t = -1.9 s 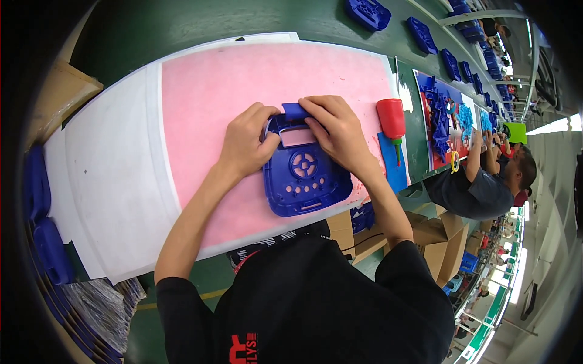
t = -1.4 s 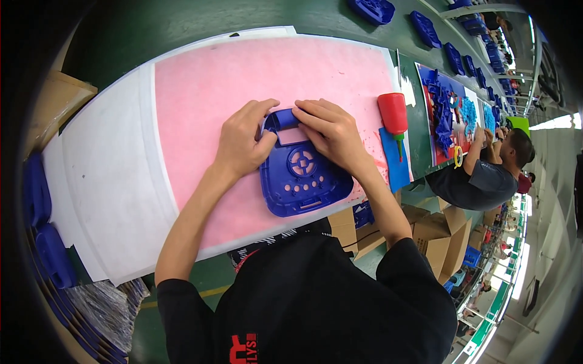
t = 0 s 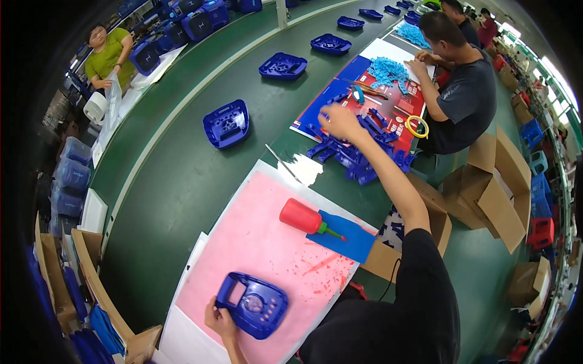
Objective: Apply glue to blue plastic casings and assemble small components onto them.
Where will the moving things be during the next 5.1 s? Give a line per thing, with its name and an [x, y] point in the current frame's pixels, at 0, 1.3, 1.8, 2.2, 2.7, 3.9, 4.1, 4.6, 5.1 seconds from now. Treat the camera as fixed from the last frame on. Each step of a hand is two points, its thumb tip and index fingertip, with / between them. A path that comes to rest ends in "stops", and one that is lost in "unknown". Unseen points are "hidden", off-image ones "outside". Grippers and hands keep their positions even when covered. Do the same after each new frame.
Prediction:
red glue bottle with green nozzle: [302, 217] [302, 217] [302, 217] [302, 217] [302, 217] [302, 217] [302, 217] [302, 217] [309, 191]
blue plastic casing: [252, 304] [186, 203] stops
blue plastic casing: outside outside outside outside outside [236, 334] [198, 318] [199, 292] [199, 292]
left hand: [220, 308]/[215, 297] [176, 336]/[175, 331] outside outside outside [228, 352]/[212, 342] [183, 330]/[177, 313] [235, 296]/[234, 294] [254, 302]/[243, 290]
right hand: [319, 121]/[320, 114] [378, 131]/[376, 126] [375, 119]/[369, 118] [384, 112]/[376, 112] [378, 208]/[366, 208] [304, 310]/[290, 294] [308, 301]/[294, 286] [312, 257]/[312, 239] [314, 204]/[323, 187]

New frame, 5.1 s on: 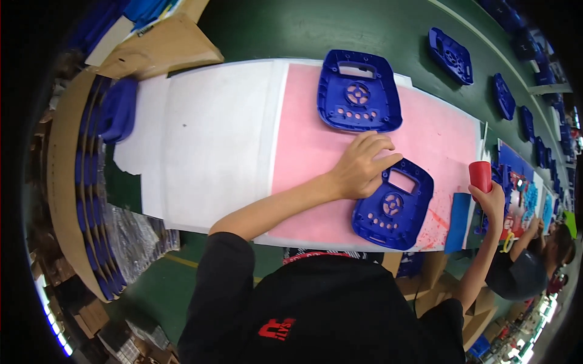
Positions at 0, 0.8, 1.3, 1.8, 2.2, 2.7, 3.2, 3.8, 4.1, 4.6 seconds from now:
red glue bottle with green nozzle: [481, 177] [464, 193] [457, 190] [455, 189] [455, 190] [461, 206] [462, 202] [458, 199] [461, 202] [519, 207]
right hand: [471, 185]/[479, 185] [461, 195]/[465, 169] [453, 188]/[460, 166] [449, 187]/[458, 166] [448, 189]/[458, 166] [455, 209]/[471, 185] [457, 203]/[471, 183] [443, 204]/[469, 180] [451, 207]/[473, 185] [528, 229]/[530, 191]

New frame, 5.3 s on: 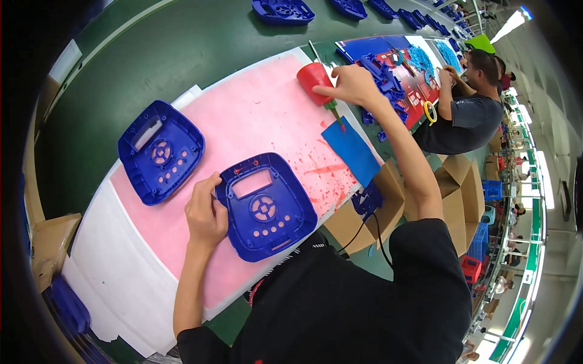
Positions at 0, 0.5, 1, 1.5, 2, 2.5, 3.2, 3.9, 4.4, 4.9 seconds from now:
red glue bottle with green nozzle: [317, 85] [330, 82] [330, 82] [330, 82] [330, 82] [330, 82] [330, 82] [324, 79] [331, 64] [281, 138]
blue plastic casing: [265, 207] [255, 212] [225, 226] [221, 225] [222, 225] [228, 225] [266, 141] [218, 47] stops
blue plastic casing: [161, 152] [161, 152] [161, 152] [161, 152] [161, 152] [161, 152] [161, 145] [231, 183] [254, 200] [259, 202]
small blue plastic handle cover: hidden hidden [261, 147] [243, 168] [245, 167] [240, 171] [285, 97] hidden hidden hidden
left hand: [213, 201]/[217, 177] [217, 198]/[219, 173] [223, 197]/[223, 176] [226, 198]/[224, 176] [223, 198]/[225, 176] [225, 198]/[228, 178] [134, 176]/[124, 161] [191, 202]/[170, 156] [206, 192]/[203, 179] [211, 193]/[208, 184]
right hand: [320, 88]/[338, 82] [375, 95]/[378, 92] [274, 153]/[261, 135] [258, 172]/[242, 156] [260, 170]/[243, 155] [262, 176]/[242, 157] [283, 113]/[286, 101] [314, 88]/[330, 77] [327, 65]/[318, 64] [280, 138]/[273, 113]

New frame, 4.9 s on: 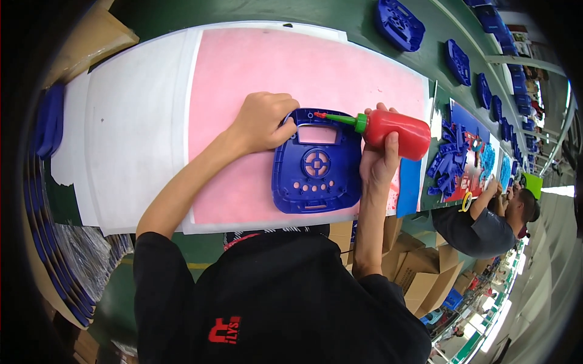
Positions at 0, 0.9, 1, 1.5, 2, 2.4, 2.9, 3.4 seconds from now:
red glue bottle with green nozzle: [395, 134] [390, 134] [393, 138] [397, 146] [395, 146] [391, 148] [387, 151] [383, 154]
right hand: [392, 132]/[389, 109] [383, 132]/[388, 113] [387, 135]/[390, 115] [385, 141]/[403, 121] [382, 141]/[400, 121] [376, 143]/[398, 122] [368, 148]/[394, 123] [359, 150]/[393, 124]

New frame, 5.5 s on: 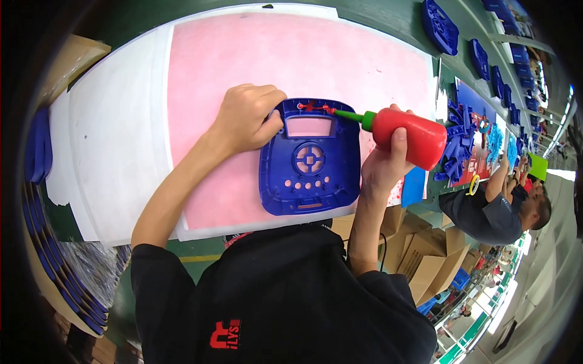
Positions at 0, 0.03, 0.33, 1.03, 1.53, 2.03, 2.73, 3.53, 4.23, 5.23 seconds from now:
red glue bottle with green nozzle: [407, 137] [410, 136] [426, 119] [479, 137] [417, 67] [413, 60] stops
blue plastic casing: [309, 158] [308, 158] [305, 158] [287, 158] [273, 154] [290, 159] [297, 175] [297, 193] [314, 180] [313, 155]
small blue plastic handle cover: hidden hidden hidden hidden hidden hidden [448, 147] [393, 132] [299, 112] [292, 109]
left hand: [276, 116]/[279, 105] [275, 117]/[278, 105] [273, 114]/[288, 96] [287, 99]/[301, 89] [282, 97]/[295, 93] [288, 98]/[299, 92] [287, 107]/[295, 98] [285, 115]/[297, 100] [289, 100]/[302, 90] [298, 110]/[305, 88]
right hand: [394, 126]/[410, 112] [401, 126]/[412, 112] [447, 124]/[418, 97] [482, 131]/[468, 122] [400, 63]/[407, 70] [439, 121]/[449, 130] [446, 146]/[450, 131] [381, 133]/[393, 102] [321, 127]/[308, 98] [323, 130]/[311, 101]

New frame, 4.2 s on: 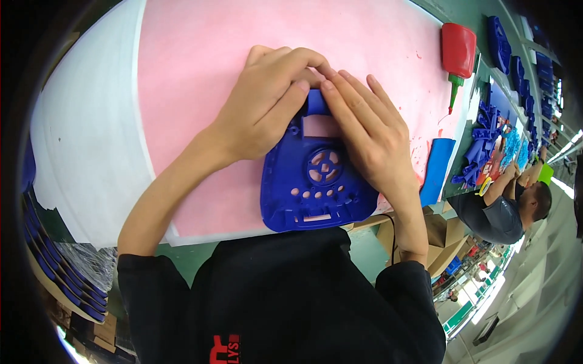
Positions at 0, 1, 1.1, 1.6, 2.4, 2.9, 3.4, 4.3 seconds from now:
blue plastic casing: [322, 166] [324, 137] [317, 138] outside stops
blue plastic casing: hidden hidden hidden hidden hidden hidden [75, 120] [113, 109]
small blue plastic handle cover: [318, 102] [307, 93] [307, 101] hidden hidden hidden hidden hidden
left hand: [306, 86]/[325, 73] [315, 95]/[326, 68] [310, 95]/[323, 71] [88, 177]/[84, 171] unknown
right hand: [344, 122]/[331, 84] [345, 123]/[334, 87] [337, 119]/[322, 86] [350, 97]/[357, 104] [315, 222]/[312, 209] [319, 219]/[315, 207] [288, 212]/[291, 142] [451, 98]/[460, 92]

